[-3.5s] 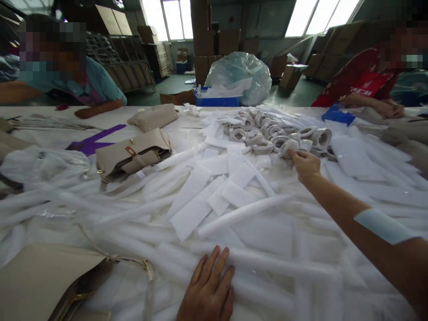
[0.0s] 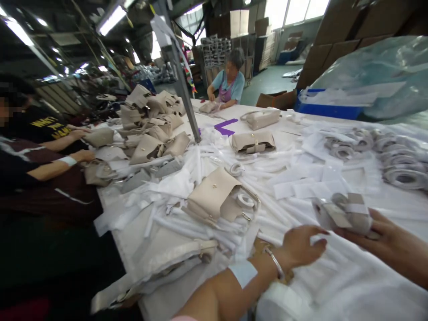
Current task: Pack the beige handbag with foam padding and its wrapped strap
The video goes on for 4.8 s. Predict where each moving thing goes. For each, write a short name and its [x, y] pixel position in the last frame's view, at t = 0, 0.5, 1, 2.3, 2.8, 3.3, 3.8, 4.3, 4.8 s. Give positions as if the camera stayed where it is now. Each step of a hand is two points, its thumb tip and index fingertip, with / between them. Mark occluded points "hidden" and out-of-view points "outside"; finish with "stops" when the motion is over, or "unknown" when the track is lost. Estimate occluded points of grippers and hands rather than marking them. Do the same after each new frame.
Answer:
beige handbag with foam-wrapped handle: [173, 266] [173, 266] [173, 266] [156, 307] [175, 287] [173, 295] [118, 319] outside outside
bunch of coiled wrapped straps: hidden [224, 213] [182, 197] [182, 197] [182, 197] [182, 197] hidden hidden hidden
coiled wrapped strap: hidden hidden hidden hidden hidden [170, 211] [122, 292] [104, 320] outside

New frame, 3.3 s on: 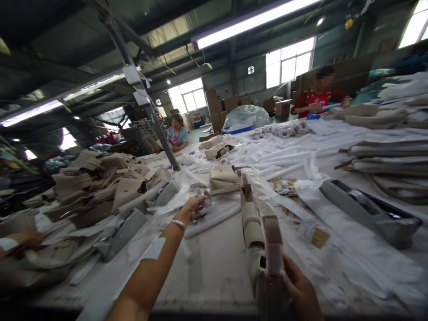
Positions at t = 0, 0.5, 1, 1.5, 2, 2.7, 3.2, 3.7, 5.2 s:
beige handbag with foam-wrapped handle: [261, 250] [244, 259] [247, 242] [253, 243] [228, 252] [215, 249] [213, 253] [213, 268] [210, 286]
coiled wrapped strap: [203, 198] [234, 202] [241, 206] [246, 204] [215, 211] [193, 222] [198, 218] [201, 224] [209, 223]
small tan paper tag: hidden hidden hidden hidden hidden hidden [256, 180] [242, 205] [223, 243]
left hand: [207, 194]/[206, 197] [238, 196]/[242, 202] [241, 203]/[247, 209] [245, 209]/[247, 210] [205, 210]/[207, 206] [182, 224]/[188, 219] [189, 221]/[194, 215] [193, 223]/[202, 220] [206, 235]/[186, 192]
right hand: [276, 263]/[271, 251] [280, 227]/[261, 214] [238, 248]/[235, 234] [239, 254]/[241, 247] [289, 247]/[281, 241] [253, 206]/[257, 205] [260, 187]/[260, 188] [251, 216]/[247, 217] [223, 234]/[213, 231]

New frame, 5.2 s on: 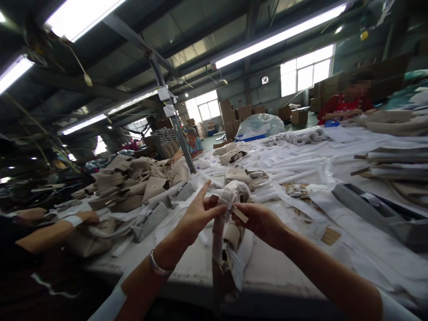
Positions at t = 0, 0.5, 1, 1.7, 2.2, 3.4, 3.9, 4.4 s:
beige handbag with foam-wrapped handle: [229, 245] [230, 246] [230, 247] [235, 242] [229, 246] hidden hidden [247, 238]
coiled wrapped strap: [229, 202] [227, 204] [226, 204] [226, 206] [226, 205] hidden hidden [238, 209]
small tan paper tag: [239, 214] [223, 206] [220, 206] hidden hidden hidden hidden hidden
piece of clear tape: hidden hidden hidden hidden hidden hidden outside [314, 232]
left hand: [227, 205]/[210, 181] [231, 209]/[227, 200] [224, 208]/[226, 210] [222, 221]/[221, 202] [223, 211]/[221, 201] unknown
right hand: [240, 207]/[231, 207] [228, 210]/[223, 209] [226, 209]/[227, 215] [225, 212]/[223, 220] [227, 211]/[223, 218] [405, 209]/[406, 213] outside [328, 234]/[314, 233]

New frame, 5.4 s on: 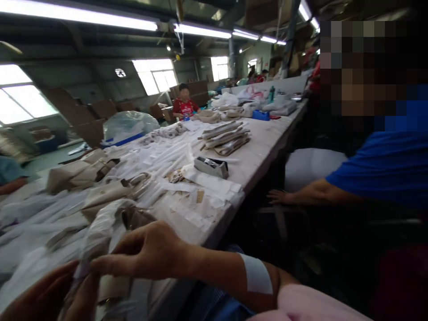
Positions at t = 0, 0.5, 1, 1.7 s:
beige handbag with foam-wrapped handle: [117, 267] [125, 243] [118, 281] [99, 308]
coiled wrapped strap: [92, 250] [96, 246] [99, 258] [90, 261]
right hand: [93, 276]/[109, 269] [125, 262]/[103, 265] [106, 271]/[105, 264] [93, 267]/[88, 258]

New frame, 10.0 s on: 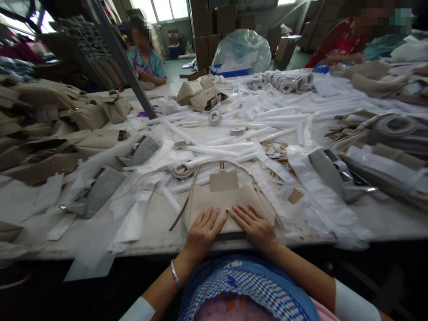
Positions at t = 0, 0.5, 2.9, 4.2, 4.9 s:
left hand: [214, 229]/[226, 217] [231, 238]/[234, 221] [226, 229]/[233, 221] [226, 241]/[229, 234] [224, 222]/[225, 206]
right hand: [246, 224]/[229, 213] [232, 218]/[227, 208] [227, 124]/[226, 129] [230, 231]/[214, 221] [232, 221]/[225, 211]

